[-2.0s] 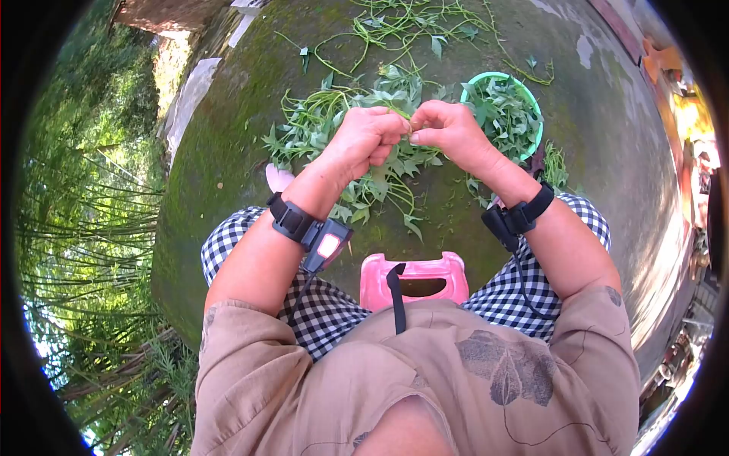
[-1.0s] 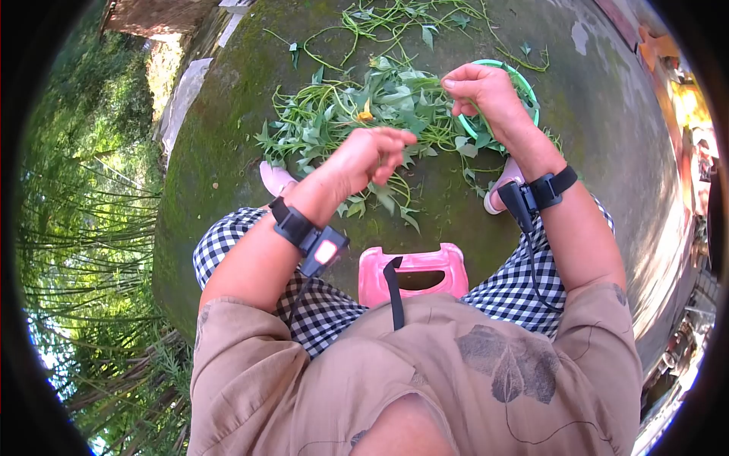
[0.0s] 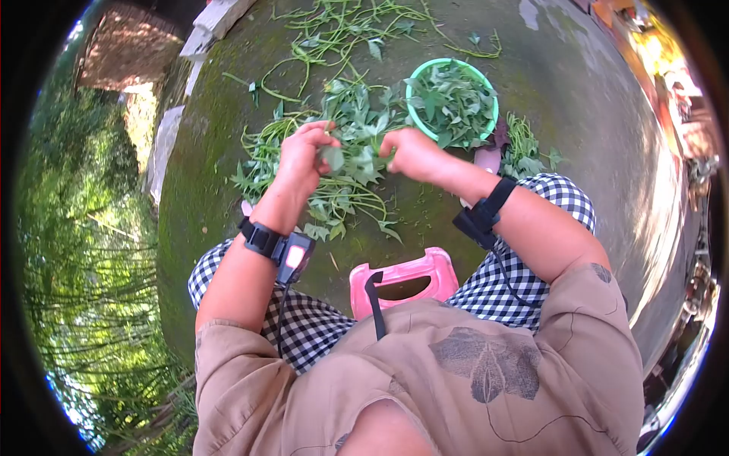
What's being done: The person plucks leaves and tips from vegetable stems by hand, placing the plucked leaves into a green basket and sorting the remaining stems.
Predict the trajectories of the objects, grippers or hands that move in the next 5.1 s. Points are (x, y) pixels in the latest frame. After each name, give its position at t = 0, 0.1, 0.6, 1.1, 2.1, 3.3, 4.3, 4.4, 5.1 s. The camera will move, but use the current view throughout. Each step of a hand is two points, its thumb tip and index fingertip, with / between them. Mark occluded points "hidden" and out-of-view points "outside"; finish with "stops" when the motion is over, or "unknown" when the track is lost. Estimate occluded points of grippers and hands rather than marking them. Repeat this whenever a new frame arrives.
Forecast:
leafy vegetable stem: hidden hidden hidden (353, 112) (275, 61) (341, 123) (351, 139) (342, 156) (308, 141)
left hand: (327, 137)/(330, 126) (332, 127)/(335, 114) (471, 83)/(459, 62) (310, 141)/(317, 138) (279, 105)/(287, 92) (335, 127)/(329, 125) (346, 132)/(344, 132) (339, 128)/(343, 129) (242, 89)/(255, 89)
right hand: (392, 161)/(384, 156) (404, 185)/(397, 184) (430, 210)/(426, 209) (411, 95)/(399, 92) (334, 94)/(328, 95) (354, 125)/(360, 127) (365, 125)/(361, 127) (363, 127)/(359, 128) (365, 125)/(365, 122)

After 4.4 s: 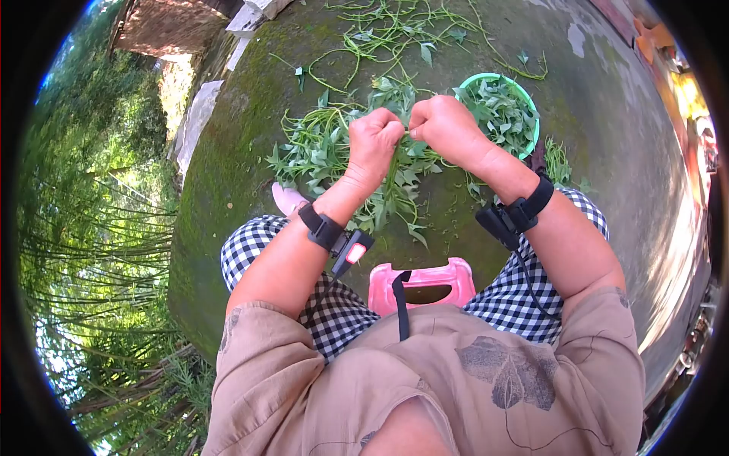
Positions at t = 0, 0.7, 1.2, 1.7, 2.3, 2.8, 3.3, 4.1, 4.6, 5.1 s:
leafy vegetable stem: (396, 154) (366, 133) (370, 150) (384, 181) (386, 182) (385, 187) (377, 143) (375, 103) (381, 107) (389, 114)
left hand: (397, 126)/(400, 128) (308, 70)/(322, 72) (317, 99)/(328, 95) (393, 165)/(393, 168) (397, 145)/(397, 154) (382, 141)/(385, 145) (345, 104)/(355, 104) (364, 115)/(364, 114) (377, 113)/(372, 111) (387, 116)/(377, 120)
right hand: (421, 129)/(416, 129) (420, 127)/(421, 124) (415, 138)/(422, 138) (419, 155)/(419, 152) (418, 142)/(419, 139) (408, 140)/(410, 134) (425, 129)/(424, 126) (429, 109)/(429, 114) (411, 108)/(412, 112) (402, 122)/(410, 121)

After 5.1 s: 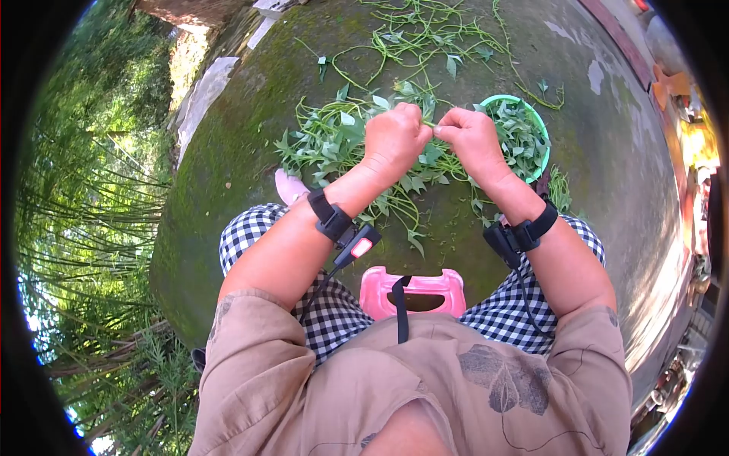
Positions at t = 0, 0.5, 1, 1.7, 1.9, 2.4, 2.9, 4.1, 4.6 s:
leafy vegetable stem: (424, 121) (404, 101) (394, 100) (400, 138) (416, 147) (413, 147) (394, 130) (407, 121) (384, 88)
left hand: (422, 122)/(411, 125) (405, 114)/(410, 125) (394, 108)/(395, 115) (369, 76)/(372, 77) (409, 141)/(407, 140) (400, 126)/(395, 131) (369, 85)/(376, 88) (396, 81)/(414, 81) (406, 81)/(404, 74)
right hand: (436, 131)/(442, 131) (432, 131)/(439, 132) (432, 129)/(439, 130) (465, 156)/(468, 151) (465, 159)/(466, 152) (462, 154)/(465, 148) (480, 159)/(482, 153) (415, 126)/(416, 120) (446, 146)/(447, 144)

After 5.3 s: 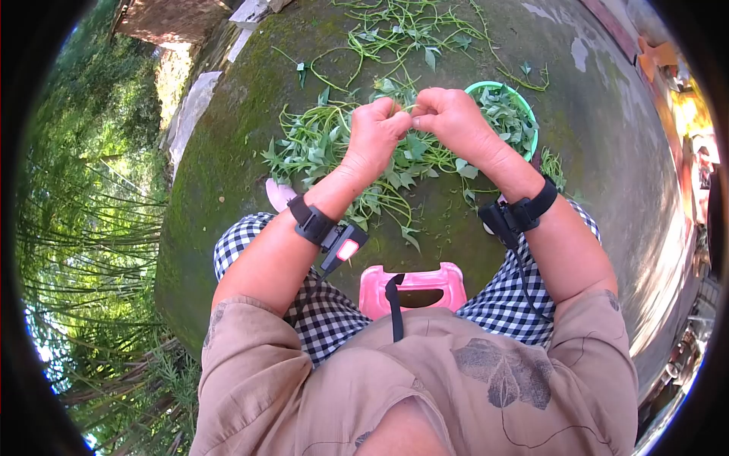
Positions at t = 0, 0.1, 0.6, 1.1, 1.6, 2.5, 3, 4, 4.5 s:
leafy vegetable stem: (406, 117) (402, 122) (350, 113) (372, 145) (395, 145) (416, 210) (413, 221) (414, 213) (426, 164)
left hand: (406, 118)/(402, 125) (397, 110)/(397, 117) (333, 69)/(344, 69) (394, 118)/(402, 116) (414, 127)/(410, 135) (432, 198)/(429, 198) (434, 206)/(445, 212) (420, 159)/(444, 183) (417, 172)/(429, 186)
right hand: (417, 121)/(421, 117) (415, 126)/(418, 122) (426, 128)/(429, 122) (429, 134)/(429, 128) (429, 136)/(428, 131) (524, 109)/(528, 105) (454, 176)/(436, 163) (429, 204)/(432, 193) (456, 166)/(458, 157)

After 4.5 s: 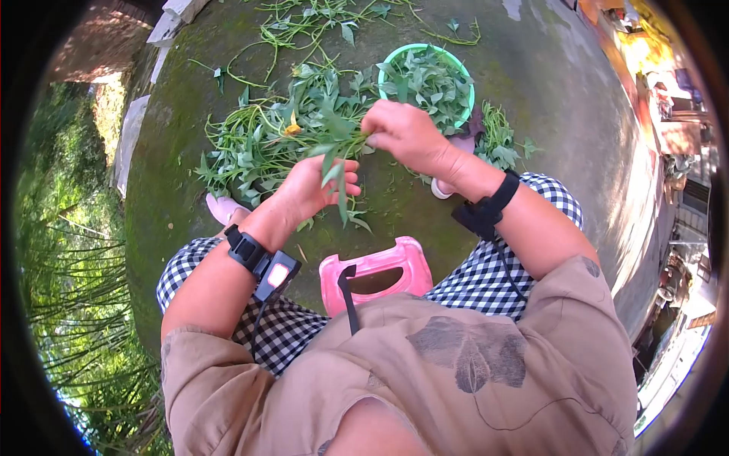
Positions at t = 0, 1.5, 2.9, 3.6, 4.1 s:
leafy vegetable stem: (339, 146) (368, 188) (427, 74) hidden hidden
left hand: (336, 156)/(353, 168) (354, 252)/(352, 236) (320, 184)/(315, 171) (320, 185)/(317, 170) (317, 193)/(314, 174)
right hand: (373, 141)/(373, 130) (396, 216)/(390, 209) (434, 76)/(450, 73) (408, 95)/(420, 74) (442, 81)/(451, 70)

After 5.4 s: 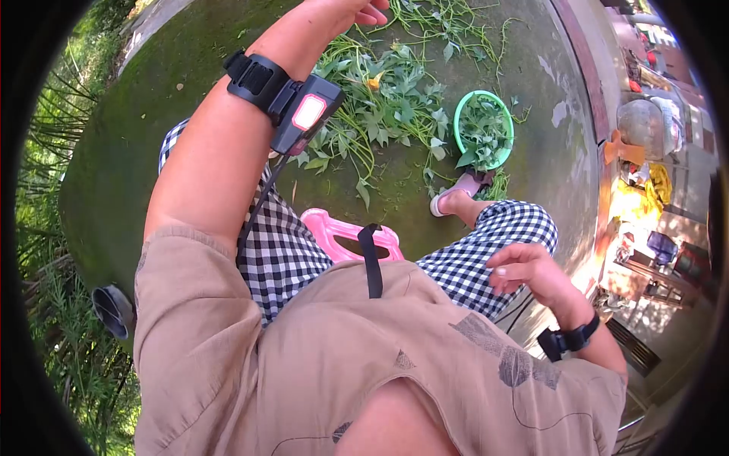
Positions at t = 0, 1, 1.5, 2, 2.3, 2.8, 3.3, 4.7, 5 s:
long leafy vegetable stem: hidden (338, 122) (424, 51) (468, 53) (481, 65) (476, 83) (493, 49) (465, 52) (467, 63)
left hand: outside outside (417, 3)/(408, 13) (479, 56)/(459, 24) (508, 73)/(523, 40) (516, 79)/(530, 51) (488, 82)/(488, 70) (455, 39)/(459, 45) (466, 64)/(464, 78)
right hand: (499, 271)/(492, 266) (353, 149)/(355, 151) (462, 81)/(457, 82) (473, 109)/(458, 108) (469, 92)/(459, 94) (471, 88)/(464, 84) (515, 91)/(507, 87) (504, 86)/(487, 79) (489, 93)/(489, 83)

